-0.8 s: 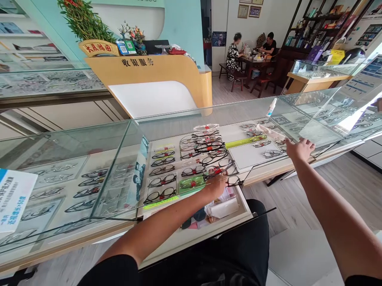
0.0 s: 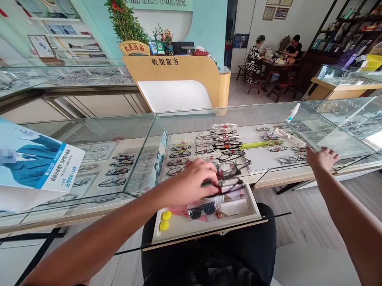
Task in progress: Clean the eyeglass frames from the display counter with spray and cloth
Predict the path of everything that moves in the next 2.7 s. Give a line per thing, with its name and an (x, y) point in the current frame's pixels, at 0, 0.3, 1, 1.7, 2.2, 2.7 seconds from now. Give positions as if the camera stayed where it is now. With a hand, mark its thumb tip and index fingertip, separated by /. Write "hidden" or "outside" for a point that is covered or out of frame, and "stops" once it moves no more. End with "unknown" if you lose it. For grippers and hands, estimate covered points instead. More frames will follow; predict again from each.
large black eyeglasses with red tag: (222, 187) (183, 164) (182, 165) (188, 164) (192, 162) (192, 162)
left hand: (220, 191)/(215, 191) (195, 162)/(189, 161) (195, 165)/(191, 167) (223, 164)/(220, 159) (233, 162)/(230, 162) (239, 161)/(239, 164)

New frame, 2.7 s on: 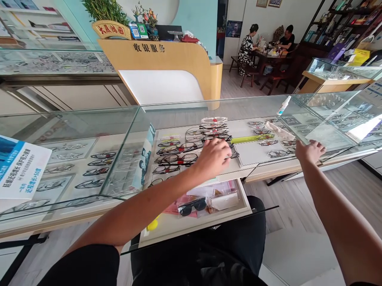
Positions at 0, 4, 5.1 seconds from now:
black oval eyeglasses with red tag: hidden (141, 111) (185, 139)
left hand: (229, 157)/(228, 160) (146, 95)/(140, 109) (187, 140)/(182, 141)

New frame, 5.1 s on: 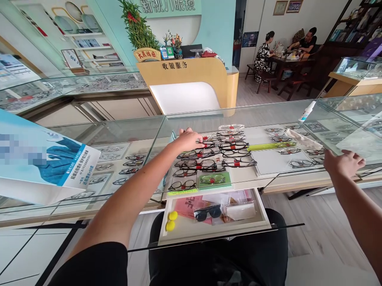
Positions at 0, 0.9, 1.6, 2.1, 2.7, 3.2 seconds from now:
left hand: (205, 146)/(201, 146) (186, 141)/(189, 138) (186, 142)/(180, 140) (188, 141)/(179, 139) (183, 140)/(178, 138) (181, 140)/(177, 138)
right hand: (328, 150)/(340, 150) (327, 142)/(333, 137) (202, 143)/(203, 143) (203, 144)/(203, 145) (202, 137)/(202, 138) (193, 160)/(197, 166)

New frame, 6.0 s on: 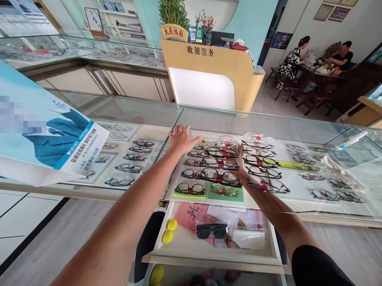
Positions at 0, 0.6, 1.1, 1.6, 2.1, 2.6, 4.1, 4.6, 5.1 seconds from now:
pale thin-rimmed eyeglasses: hidden (211, 243) (223, 133) stops
translucent eyeglasses with red tag: (224, 191) (224, 191) (224, 191) (224, 191) (224, 191) hidden hidden hidden (226, 181)
left hand: (200, 136)/(189, 126) (201, 136)/(190, 127) (200, 136)/(190, 127) (200, 136)/(189, 127) (200, 136)/(189, 127) (199, 135)/(189, 127) (189, 142)/(185, 131) stops

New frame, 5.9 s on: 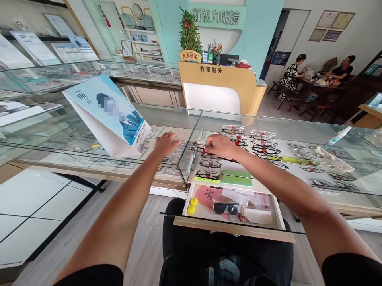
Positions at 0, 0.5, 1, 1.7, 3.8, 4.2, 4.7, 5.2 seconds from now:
dark thin-rimmed eyeglasses: hidden hidden hidden hidden hidden (225, 204) (210, 129) (206, 133)

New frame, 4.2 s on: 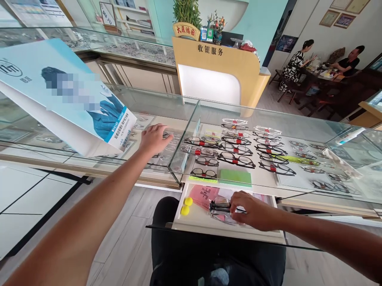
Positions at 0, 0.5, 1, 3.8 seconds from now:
dark thin-rimmed eyeglasses: (223, 211) (209, 123) (204, 127) (204, 129)
left hand: (172, 134)/(170, 127) (171, 134)/(169, 128) (172, 135)/(169, 128) (174, 128)/(164, 119)
right hand: (233, 218)/(233, 218) (212, 131)/(211, 133) (203, 133)/(205, 135) unknown

